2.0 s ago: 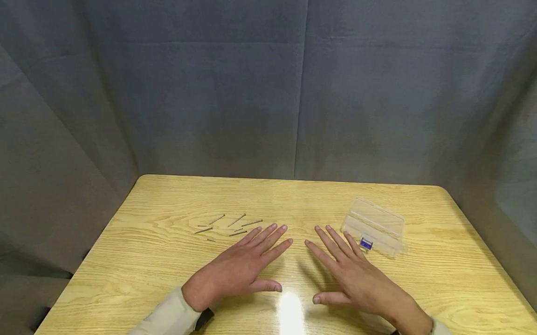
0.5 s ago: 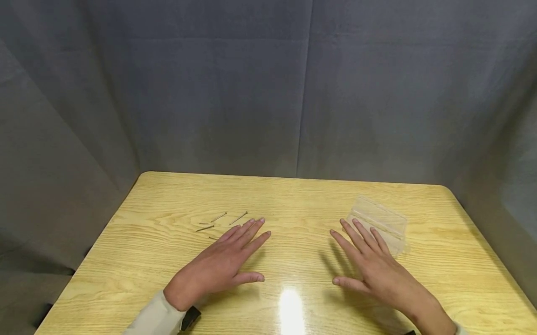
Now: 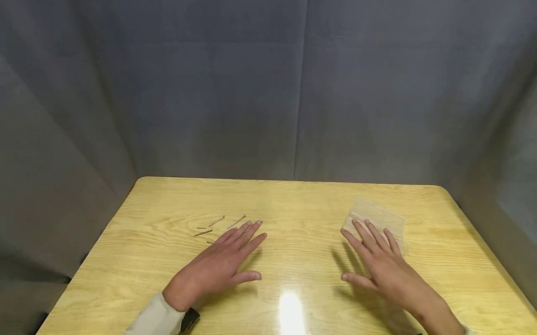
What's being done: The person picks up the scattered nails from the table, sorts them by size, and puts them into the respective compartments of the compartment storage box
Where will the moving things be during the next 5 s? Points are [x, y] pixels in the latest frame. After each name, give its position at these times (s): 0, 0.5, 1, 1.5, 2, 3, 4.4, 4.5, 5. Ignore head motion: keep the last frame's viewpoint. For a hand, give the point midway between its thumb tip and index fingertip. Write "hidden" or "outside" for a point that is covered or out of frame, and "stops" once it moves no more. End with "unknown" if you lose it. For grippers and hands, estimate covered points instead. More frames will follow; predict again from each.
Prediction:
left hand: [264, 251] [255, 243] [246, 242] [238, 243] [231, 256] [232, 266] [228, 261] stops
right hand: [339, 248] [352, 243] [367, 236] [379, 230] [389, 231] [389, 232] [380, 236] [379, 236] [375, 236]

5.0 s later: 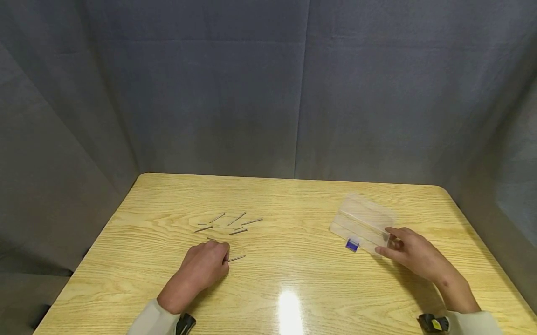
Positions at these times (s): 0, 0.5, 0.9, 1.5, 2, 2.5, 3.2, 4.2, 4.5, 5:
long metal nail: [236, 259] [236, 258] [248, 256] [272, 248] [292, 239] [313, 235] [337, 227] [354, 221] stops
left hand: [227, 257] [228, 258] [238, 253] [259, 244] [279, 236] [300, 228] [324, 217] [341, 210] [340, 209] [330, 211]

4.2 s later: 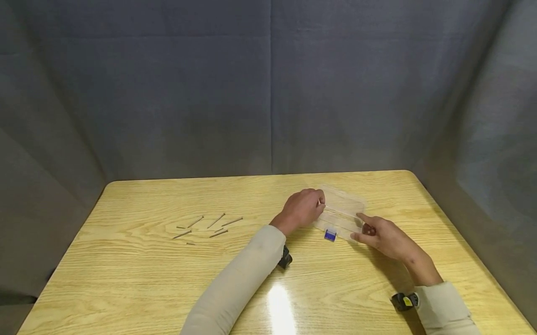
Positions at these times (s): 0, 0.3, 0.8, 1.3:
left hand: [320, 202] [319, 201] [310, 204] [296, 205]

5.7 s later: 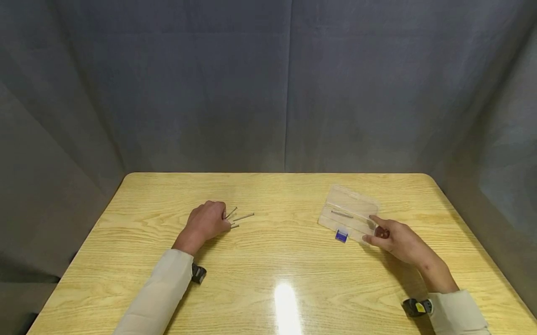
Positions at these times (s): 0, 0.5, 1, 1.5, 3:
long metal nail: [230, 213] [238, 209] [257, 208] [277, 209] [327, 213]
left hand: [226, 220] [235, 216] [249, 213] [265, 213] [313, 211]

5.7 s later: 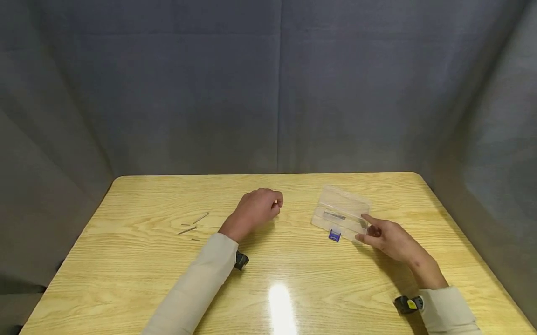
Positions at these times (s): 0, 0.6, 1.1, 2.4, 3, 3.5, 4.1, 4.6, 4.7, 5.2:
long metal nail: hidden hidden [240, 218] [240, 218] [239, 218] [244, 214] [259, 214] [273, 212] [274, 211] [281, 212]

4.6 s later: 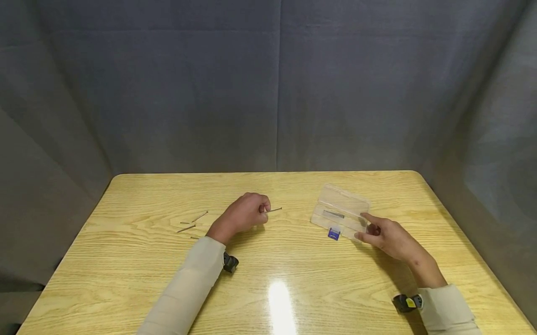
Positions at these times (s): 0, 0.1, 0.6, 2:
long metal nail: [273, 210] [274, 209] [281, 210] [319, 213]
left hand: [266, 211] [268, 210] [274, 212] [304, 207]

